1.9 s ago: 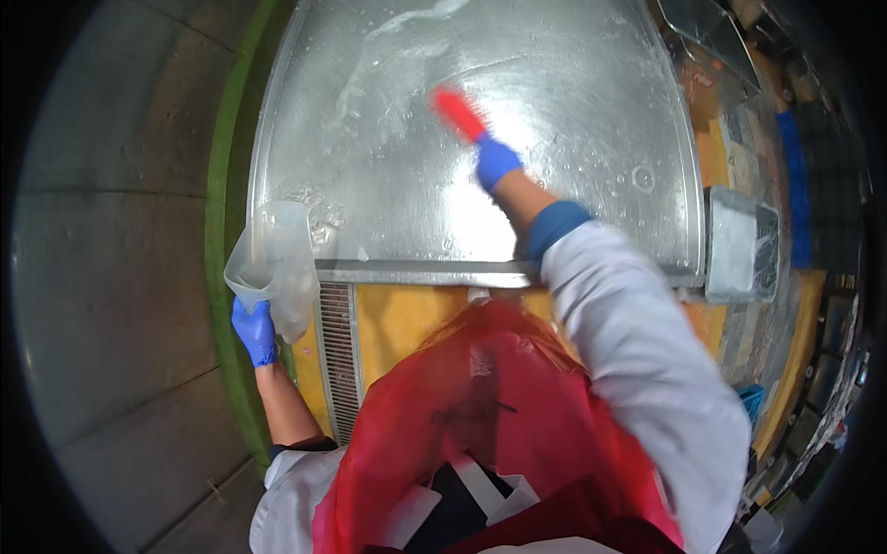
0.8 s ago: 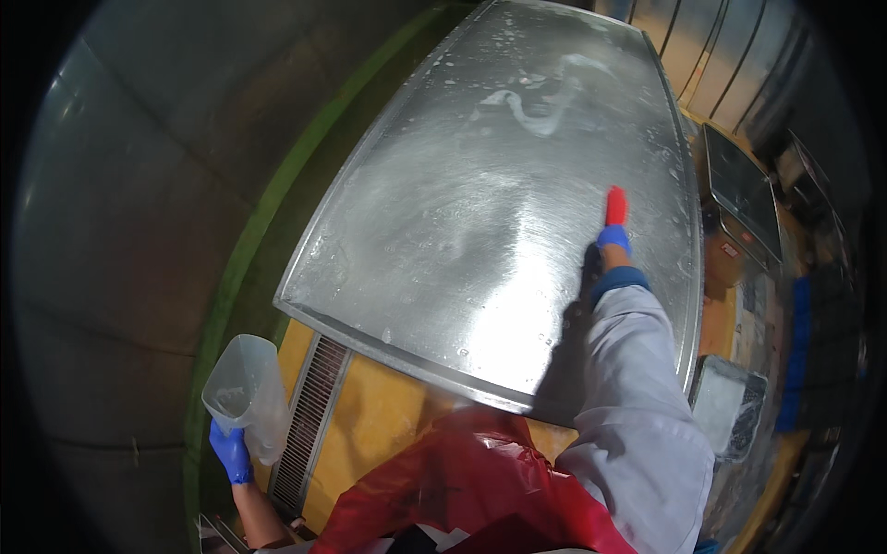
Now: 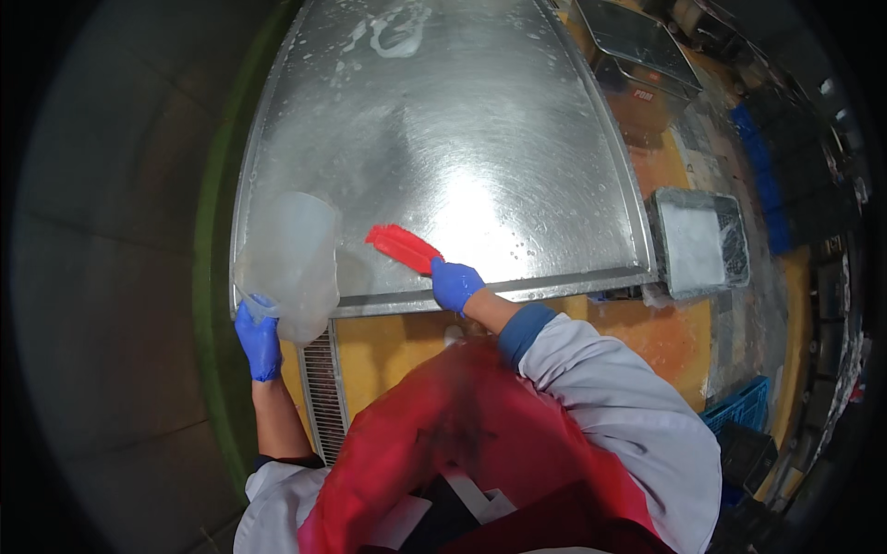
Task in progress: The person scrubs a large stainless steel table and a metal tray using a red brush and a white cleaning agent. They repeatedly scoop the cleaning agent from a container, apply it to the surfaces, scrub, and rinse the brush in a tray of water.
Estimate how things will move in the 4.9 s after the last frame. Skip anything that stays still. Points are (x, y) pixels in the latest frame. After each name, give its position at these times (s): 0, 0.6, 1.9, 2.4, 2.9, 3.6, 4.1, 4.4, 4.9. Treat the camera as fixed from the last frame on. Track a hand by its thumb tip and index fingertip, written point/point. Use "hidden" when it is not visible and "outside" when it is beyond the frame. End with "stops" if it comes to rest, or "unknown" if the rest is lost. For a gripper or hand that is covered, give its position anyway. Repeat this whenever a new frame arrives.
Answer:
red scrub brush: (413, 253) (367, 203) (307, 104) (293, 126) (298, 175) (311, 101) (336, 69) (345, 60) (347, 25)
translucent plastic container: (290, 265) (269, 333) (185, 267) (192, 246) (201, 249) (200, 199) (209, 152) (221, 127) (235, 87)
left hand: (274, 303)/(268, 294) (272, 370)/(266, 368) (179, 292)/(175, 291) (180, 266)/(179, 263) (191, 269)/(190, 267) (188, 219)/(187, 216) (197, 168)/(195, 166) (208, 140)/(209, 137) (223, 98)/(223, 96)
right hand: (453, 263)/(450, 261) (399, 218)/(400, 217) (318, 122)/(319, 122) (303, 132)/(311, 132) (290, 183)/(305, 174) (312, 108)/(321, 107) (335, 75)/(341, 72) (343, 64)/(352, 65) (349, 32)/(355, 33)

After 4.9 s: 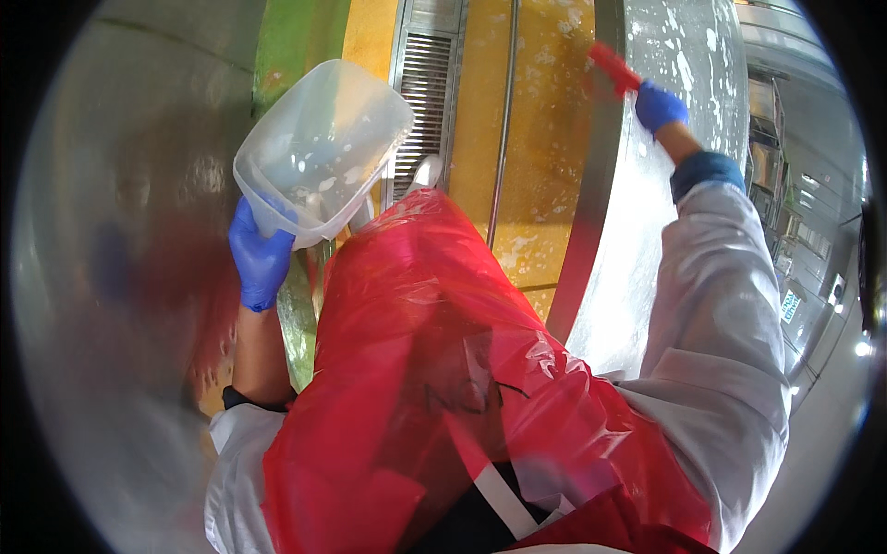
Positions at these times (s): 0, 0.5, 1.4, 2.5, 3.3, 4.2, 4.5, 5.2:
red scrub brush: (619, 72) outside outside outside (654, 37) (551, 402) (539, 391) (500, 469)
translucent plastic container: (322, 154) (376, 12) outside outside outside (655, 237) (628, 337) (616, 431)
left hand: (291, 215)/(278, 194) (337, 67)/(318, 47) outside outside outside (652, 203)/(662, 195) (632, 328)/(641, 320) (624, 430)/(630, 429)
right hand: (632, 120)/(635, 125) (624, 5)/(629, 15) outside outside (645, 51)/(644, 62) (530, 399)/(526, 396) (511, 405)/(508, 401) (500, 460)/(500, 457)

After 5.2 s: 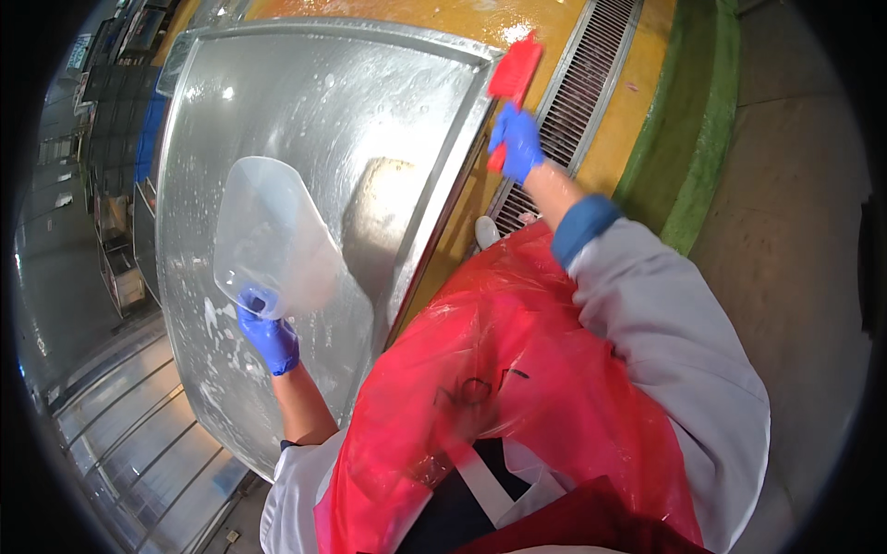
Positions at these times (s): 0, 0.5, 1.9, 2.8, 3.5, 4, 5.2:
red scrub brush: (514, 80) (495, 65) outside (359, 20) (233, 31) (224, 15) outside
translucent plastic container: (274, 242) (292, 128) (342, 124) (286, 122) (191, 100) (160, 63) (218, 72)
left hand: (275, 296)/(264, 294) (297, 168)/(275, 163) (361, 137)/(342, 166) (306, 120)/(292, 144) (193, 93)/(182, 115) (155, 67)/(153, 76) (218, 70)/(221, 73)
right hand: (503, 112)/(501, 118) (512, 73)/(523, 83) outside (358, 26)/(365, 24) (237, 34)/(240, 29) (231, 8)/(233, 10) outside

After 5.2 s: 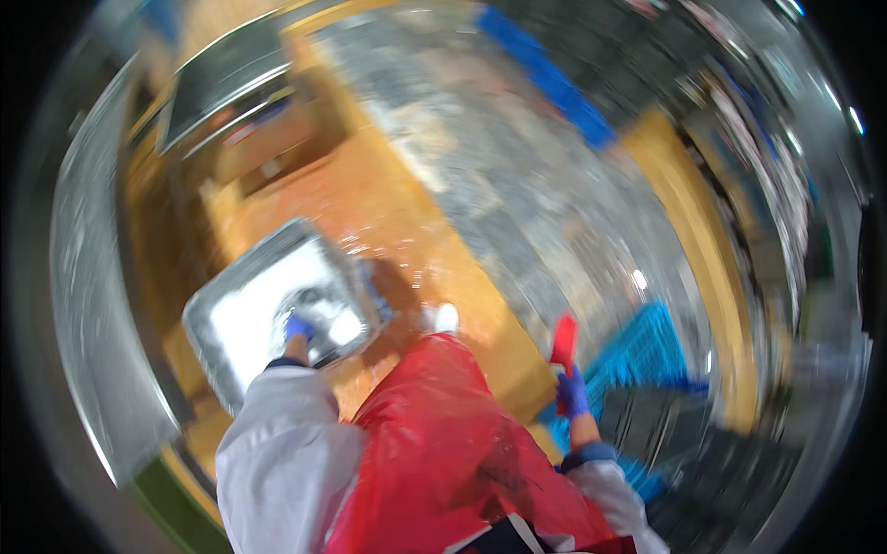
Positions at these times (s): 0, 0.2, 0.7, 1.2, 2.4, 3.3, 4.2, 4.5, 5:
red scrub brush: (563, 349) (588, 302) (530, 130) (288, 83) (144, 265) (90, 268) (111, 265) (124, 315) (142, 347)
translucent plastic container: (313, 313) (315, 330) (287, 322) (258, 310) (177, 295) (164, 336) (188, 353) (177, 351) (157, 350)
left hand: (307, 319)/(303, 318) (312, 342)/(308, 335) (302, 355)/(295, 354) (291, 321)/(287, 329) (199, 268)/(199, 278) (185, 320)/(189, 324) (197, 337)/(205, 353) (186, 333)/(196, 350) (163, 341)/(175, 359)
right hand: (560, 374)/(566, 362) (587, 326)/(590, 328) (540, 148)/(544, 151) (313, 81)/(315, 82) (146, 232)/(146, 240) (93, 254)/(98, 268) (116, 242)/(123, 248) (124, 278)/(122, 292) (126, 318)/(132, 330)

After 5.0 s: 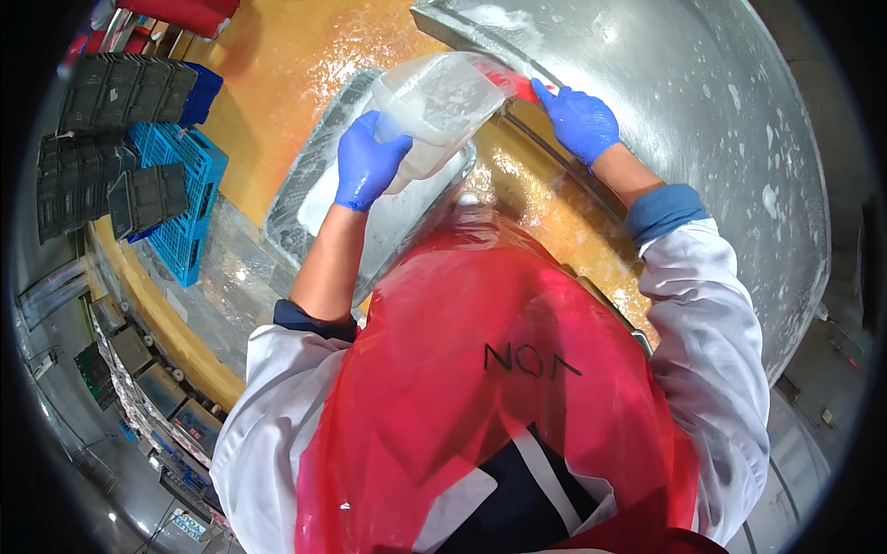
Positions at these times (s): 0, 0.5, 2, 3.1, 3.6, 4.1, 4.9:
red scrub brush: (516, 84) (568, 131) (697, 315) (709, 358) (712, 254) (733, 184) (722, 126)
translucent plastic container: (435, 111) (449, 103) (644, 212) (703, 243) (674, 203) (670, 131) (729, 17)
left hand: (408, 138)/(392, 121) (410, 140)/(400, 122) (610, 225)/(613, 188) (683, 259)/(692, 245) (650, 204)/(652, 182) (670, 118)/(664, 101) (723, 22)/(732, 6)
right hand: (564, 114)/(554, 98) (594, 149)/(598, 141) (686, 291)/(682, 300) (688, 342)/(689, 339) (689, 276)/(697, 262) (700, 203)/(712, 192) (709, 140)/(698, 137)

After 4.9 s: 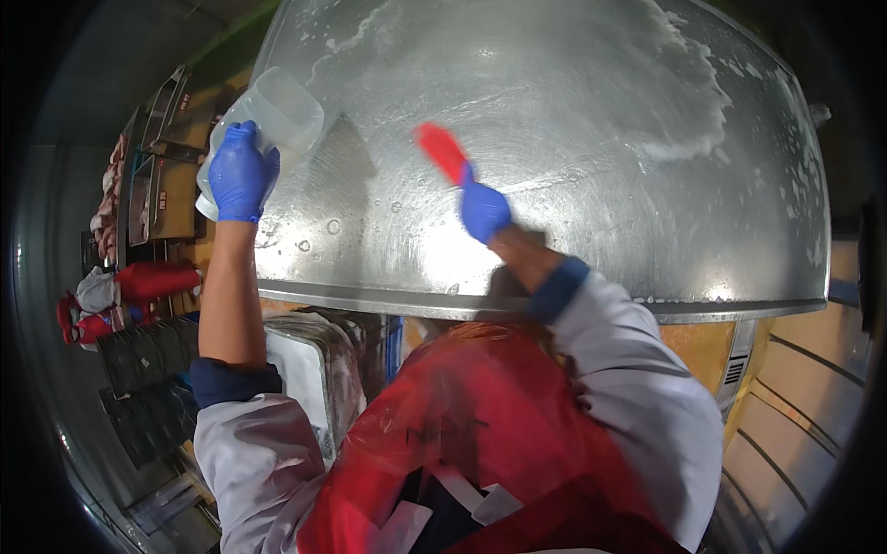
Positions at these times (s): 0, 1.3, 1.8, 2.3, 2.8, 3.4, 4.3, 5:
red scrub brush: (446, 155) (630, 193) (630, 193) (630, 193) (650, 179) (521, 71) (328, 377) (316, 380)
translucent plastic container: (266, 134) (268, 375) (256, 417) (246, 416) (230, 388) (256, 410) (311, 389) (326, 388)
left hand: (267, 150)/(252, 128) (279, 401)/(266, 395) (268, 446)/(257, 444) (261, 444)/(250, 441) (254, 419)/(241, 418) (268, 427)/(261, 430) (317, 392)/(312, 389) (317, 431)/(324, 423)
right hand: (473, 166)/(480, 163) (549, 185)/(576, 149) (313, 205)/(316, 171) (386, 156)/(389, 116) (627, 152)/(630, 142) (543, 89)/(543, 82) (373, 380)/(371, 373) (354, 380)/(353, 375)

